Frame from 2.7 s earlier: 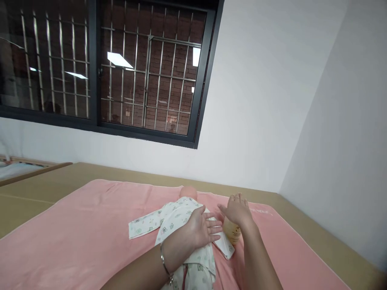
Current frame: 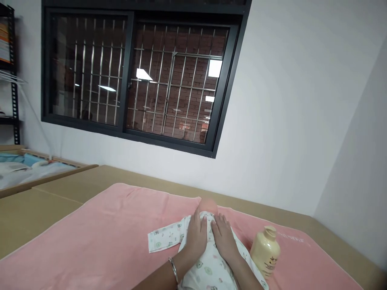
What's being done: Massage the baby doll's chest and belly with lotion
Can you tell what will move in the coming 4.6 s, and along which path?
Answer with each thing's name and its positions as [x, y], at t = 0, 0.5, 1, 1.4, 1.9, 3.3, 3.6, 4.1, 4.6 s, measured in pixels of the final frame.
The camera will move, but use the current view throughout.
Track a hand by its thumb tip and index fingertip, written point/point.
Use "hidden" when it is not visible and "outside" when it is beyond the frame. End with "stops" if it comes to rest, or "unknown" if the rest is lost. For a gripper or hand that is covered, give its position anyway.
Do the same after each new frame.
left hand: [205, 215]/[200, 206] [203, 217]/[202, 211] [205, 222]/[207, 217] [206, 225]/[205, 216] [204, 224]/[204, 217] [205, 226]/[206, 216] [204, 226]/[206, 219] [204, 225]/[206, 218] [203, 226]/[204, 217]
right hand: [211, 221]/[212, 214] [210, 221]/[208, 215] [215, 224]/[213, 218] [213, 223]/[212, 216] [212, 225]/[211, 218] [213, 225]/[210, 216] [215, 225]/[212, 225] [215, 226]/[210, 218] [216, 227]/[211, 217]

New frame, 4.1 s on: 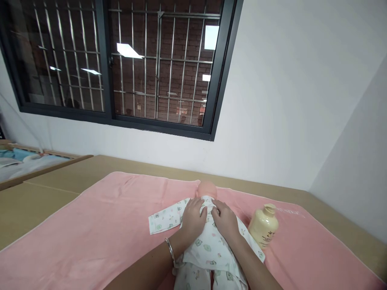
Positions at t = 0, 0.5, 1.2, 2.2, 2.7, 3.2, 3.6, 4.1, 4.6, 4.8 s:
right hand: [215, 207]/[210, 200] [216, 208]/[211, 199] [216, 207]/[213, 199] [214, 208]/[213, 200] [213, 208]/[213, 198] [214, 207]/[213, 207] [214, 207]/[213, 202] [213, 208]/[213, 199] [214, 207]/[212, 199] [215, 208]/[212, 206]

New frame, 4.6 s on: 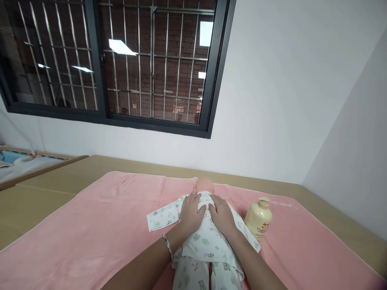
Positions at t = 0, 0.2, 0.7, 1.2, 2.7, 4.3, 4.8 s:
left hand: [202, 204]/[201, 195] [201, 205]/[201, 197] [201, 205]/[201, 197] [199, 202]/[197, 190] [239, 190]/[251, 199] [198, 193]/[213, 191] [213, 198]/[213, 188]
right hand: [211, 203]/[210, 195] [212, 203]/[209, 202] [211, 203]/[210, 202] [213, 201]/[217, 186] [264, 207]/[255, 205] [190, 237]/[198, 198] [214, 198]/[215, 182]

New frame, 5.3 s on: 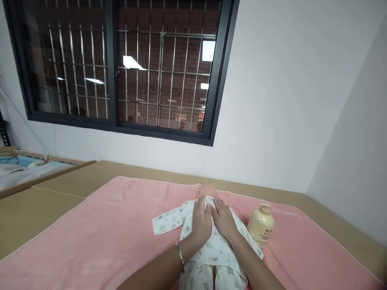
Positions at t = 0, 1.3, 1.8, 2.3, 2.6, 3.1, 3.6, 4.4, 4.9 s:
left hand: [207, 204]/[205, 196] [206, 209]/[208, 204] [207, 210]/[206, 202] [206, 211]/[204, 200] [207, 210]/[204, 200] [210, 210]/[205, 200] [206, 210]/[206, 202] [207, 210]/[203, 200] [206, 211]/[203, 200]
right hand: [212, 207]/[212, 199] [214, 207]/[214, 209] [214, 208]/[211, 203] [215, 210]/[211, 201] [214, 209]/[211, 201] [213, 208]/[212, 201] [213, 209]/[212, 205] [213, 209]/[213, 202] [214, 209]/[213, 201]

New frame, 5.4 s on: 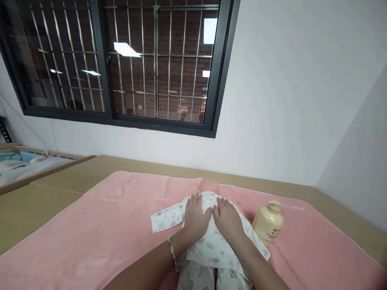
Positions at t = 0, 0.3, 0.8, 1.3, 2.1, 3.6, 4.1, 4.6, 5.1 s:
left hand: [208, 207]/[201, 195] [208, 207]/[205, 197] [208, 206]/[207, 199] [208, 208]/[203, 197] [208, 207]/[207, 198] [209, 208]/[207, 200] [209, 206]/[206, 196] [209, 207]/[207, 201] [208, 207]/[206, 197]

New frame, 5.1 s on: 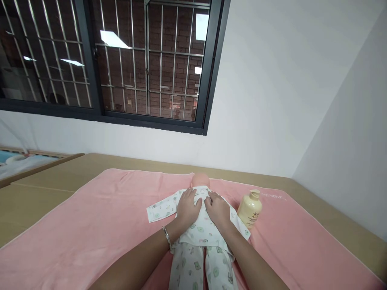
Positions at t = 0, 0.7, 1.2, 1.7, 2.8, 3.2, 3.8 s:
left hand: [199, 198]/[197, 190] [198, 198]/[197, 190] [193, 195]/[194, 187] [191, 196]/[193, 188] [237, 195]/[242, 195] [229, 205]/[237, 208] [203, 186]/[214, 185]
right hand: [209, 197]/[207, 192] [209, 197]/[207, 191] [203, 200]/[202, 188] [199, 201]/[198, 191] [247, 198]/[247, 190] [249, 194]/[246, 191] [245, 192]/[246, 190]

